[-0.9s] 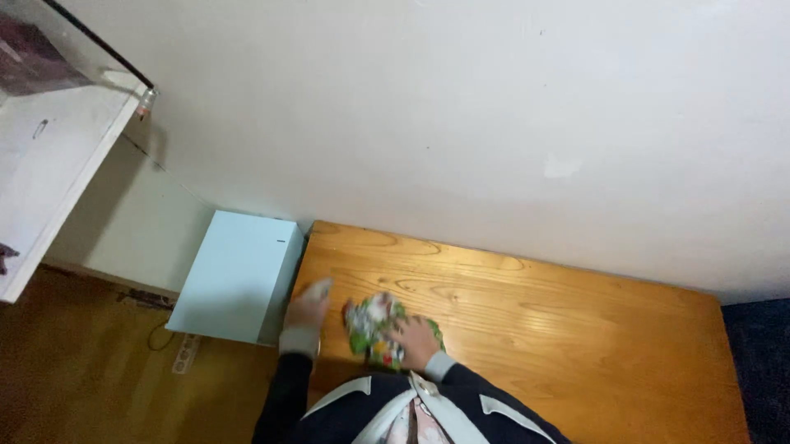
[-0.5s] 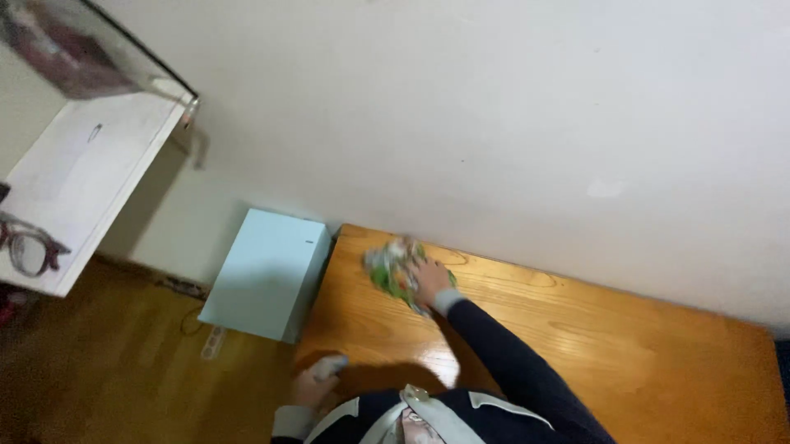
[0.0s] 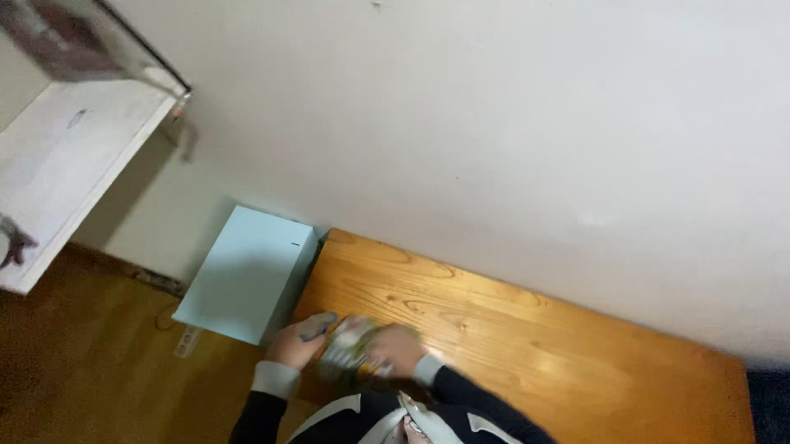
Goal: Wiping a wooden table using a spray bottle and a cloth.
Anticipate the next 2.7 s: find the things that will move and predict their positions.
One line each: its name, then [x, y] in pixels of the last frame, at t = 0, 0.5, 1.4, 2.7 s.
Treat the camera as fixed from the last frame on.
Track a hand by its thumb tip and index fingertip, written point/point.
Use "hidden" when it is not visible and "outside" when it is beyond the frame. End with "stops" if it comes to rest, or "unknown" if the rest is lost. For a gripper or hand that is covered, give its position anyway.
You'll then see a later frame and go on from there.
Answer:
green floral cloth: [358, 348] [374, 353] [387, 361] outside
small spray bottle with blue nozzle: [316, 327] [346, 314] [380, 291] [389, 300]
left hand: [327, 339]/[330, 320] [356, 325]/[360, 307] [385, 304]/[379, 296] [397, 311]/[390, 304]
right hand: [377, 362]/[366, 353] [382, 352]/[371, 349] [398, 378]/[392, 356] [659, 438]/outside

